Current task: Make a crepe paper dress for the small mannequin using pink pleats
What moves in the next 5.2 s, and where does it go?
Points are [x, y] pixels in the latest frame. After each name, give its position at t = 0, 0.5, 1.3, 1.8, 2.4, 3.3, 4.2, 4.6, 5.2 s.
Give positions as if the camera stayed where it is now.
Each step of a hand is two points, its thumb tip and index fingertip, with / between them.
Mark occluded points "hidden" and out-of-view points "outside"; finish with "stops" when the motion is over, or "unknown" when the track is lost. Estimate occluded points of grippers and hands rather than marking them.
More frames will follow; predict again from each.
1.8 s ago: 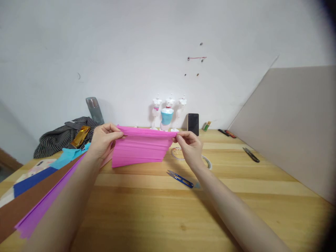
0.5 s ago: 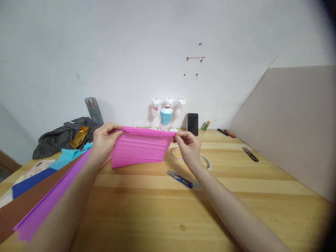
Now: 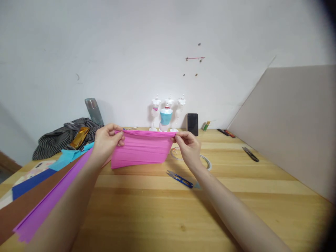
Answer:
pink pleated crepe paper: [142, 147] [141, 149] [143, 153] [145, 159] [145, 159] [142, 163] [142, 171] [143, 160] [145, 150]
left hand: [124, 133]/[123, 132] [124, 134]/[119, 132] [123, 140]/[123, 134] [123, 149]/[128, 149] [132, 145]/[128, 150] [139, 148]/[140, 140] [145, 156]/[142, 161] [128, 152]/[125, 156] unknown
right hand: [176, 136]/[176, 136] [175, 138]/[174, 140] [174, 138]/[176, 141] [171, 139]/[174, 142] [171, 140]/[174, 142] [162, 148]/[165, 150] [164, 147]/[166, 150] [170, 141]/[174, 143] [173, 139]/[177, 141]

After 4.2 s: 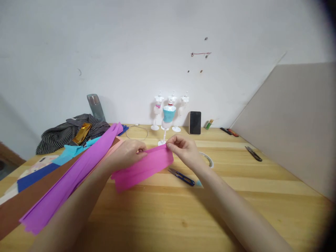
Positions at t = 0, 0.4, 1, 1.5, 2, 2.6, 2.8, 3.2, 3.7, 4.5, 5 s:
pink pleated crepe paper: [144, 167] [145, 157] [147, 147] [147, 149] [147, 164] [157, 179] [154, 181] [141, 158] [141, 155] [143, 173] [143, 178]
blue thread snips: [182, 177] [182, 177] [182, 177] [182, 177] [182, 177] [182, 177] [182, 177] [182, 177] [182, 177] [177, 170] [174, 175]
left hand: [147, 153]/[144, 158] [130, 149]/[127, 152] unknown
right hand: [167, 145]/[169, 147] [173, 138]/[176, 141] [175, 136]/[180, 138] [173, 140]/[173, 140] [166, 148]/[169, 150] [156, 159]/[150, 152] [151, 161]/[148, 155] [150, 138]/[150, 140] [177, 174]/[177, 170] [182, 172]/[180, 176] [178, 174]/[168, 176]

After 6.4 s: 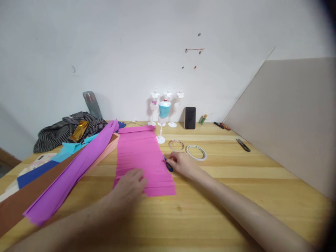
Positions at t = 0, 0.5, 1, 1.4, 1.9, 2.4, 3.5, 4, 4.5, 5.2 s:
blue thread snips: [169, 165] [169, 162] [174, 162] [174, 160] [171, 161] [169, 163] stops
left hand: [144, 193]/[143, 190] [156, 200]/[157, 199] [171, 197]/[165, 176] [161, 188]/[163, 182] [164, 190]/[165, 176] [164, 190]/[164, 177] [162, 191]/[164, 177] stops
right hand: [168, 161]/[170, 164] [173, 166]/[171, 164] [180, 161]/[177, 163] [178, 163]/[174, 165] [169, 158]/[175, 166] [166, 159]/[174, 166] [169, 161]/[176, 167] [168, 161]/[175, 167] [166, 161]/[172, 167] [165, 162]/[173, 167]

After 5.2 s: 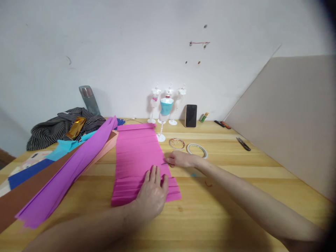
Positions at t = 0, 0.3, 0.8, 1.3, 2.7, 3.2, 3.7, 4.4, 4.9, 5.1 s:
blue thread snips: [169, 164] [169, 163] [166, 162] [165, 163] [166, 163] [160, 163] stops
left hand: [162, 191]/[165, 176] [163, 193]/[165, 179] [163, 194]/[165, 179] [163, 193]/[165, 179] [163, 194]/[164, 179] [164, 193]/[165, 179] [164, 193]/[164, 178] [148, 159]/[147, 163] [143, 174]/[148, 158] [143, 174]/[149, 158]
right hand: [165, 160]/[174, 166] [165, 160]/[173, 166] [162, 160]/[165, 166] [162, 161]/[167, 166] [162, 161]/[168, 166] [157, 161]/[167, 166] stops

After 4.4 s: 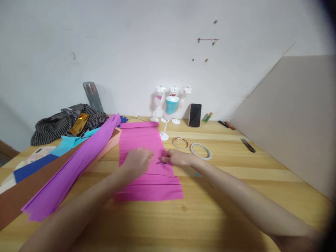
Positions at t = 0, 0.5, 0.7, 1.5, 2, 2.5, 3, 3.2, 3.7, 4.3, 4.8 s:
blue thread snips: [163, 162] [163, 162] [163, 161] [163, 162] [163, 163] [163, 161] [172, 162] [176, 160] [172, 160] [170, 160] [169, 160]
left hand: [152, 158]/[151, 161] [146, 172]/[151, 157] stops
right hand: [160, 160]/[170, 164] [160, 158]/[170, 165] [161, 158]/[170, 165] [160, 159]/[168, 165] [160, 160]/[169, 166] [160, 159]/[169, 165] [168, 158]/[178, 166] [173, 156]/[180, 165] [171, 158]/[175, 166] [167, 160]/[174, 163] [165, 158]/[172, 161]

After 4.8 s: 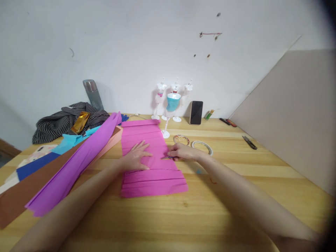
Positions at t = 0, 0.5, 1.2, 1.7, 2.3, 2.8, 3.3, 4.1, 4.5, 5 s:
blue thread snips: [170, 157] [167, 157] [164, 157] [164, 157] [163, 157] [163, 158] [163, 158] [164, 158] [166, 158] [167, 159]

